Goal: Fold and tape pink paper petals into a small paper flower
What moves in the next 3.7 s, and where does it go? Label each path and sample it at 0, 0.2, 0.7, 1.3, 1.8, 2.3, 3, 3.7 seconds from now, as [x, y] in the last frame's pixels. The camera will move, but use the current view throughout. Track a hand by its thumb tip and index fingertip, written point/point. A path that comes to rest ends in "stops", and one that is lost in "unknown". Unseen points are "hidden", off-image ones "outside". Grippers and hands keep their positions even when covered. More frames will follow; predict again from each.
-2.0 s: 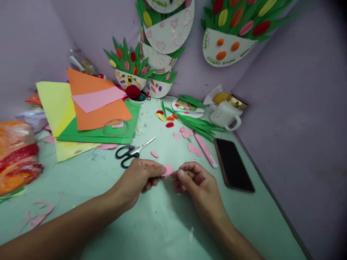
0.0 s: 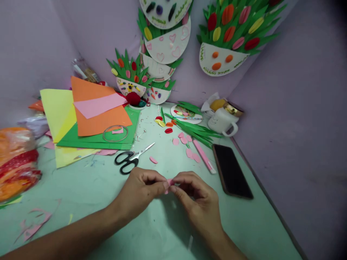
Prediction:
pink paper petal: [169, 183] [170, 183] [168, 182] [168, 180] [164, 175] [166, 178] [169, 183] [170, 182]
left hand: [172, 185]/[170, 194] [171, 185]/[169, 194] [170, 179]/[167, 188] [171, 178]/[169, 186] [167, 174]/[164, 180] [169, 177]/[169, 182] [172, 182]/[177, 186] [170, 178]/[174, 185]
right hand: [172, 185]/[172, 184] [173, 186]/[173, 190] [178, 194]/[172, 200] [171, 186]/[170, 183] [173, 191]/[171, 191] [173, 190]/[179, 191] [174, 184]/[173, 181] [176, 181]/[176, 182]

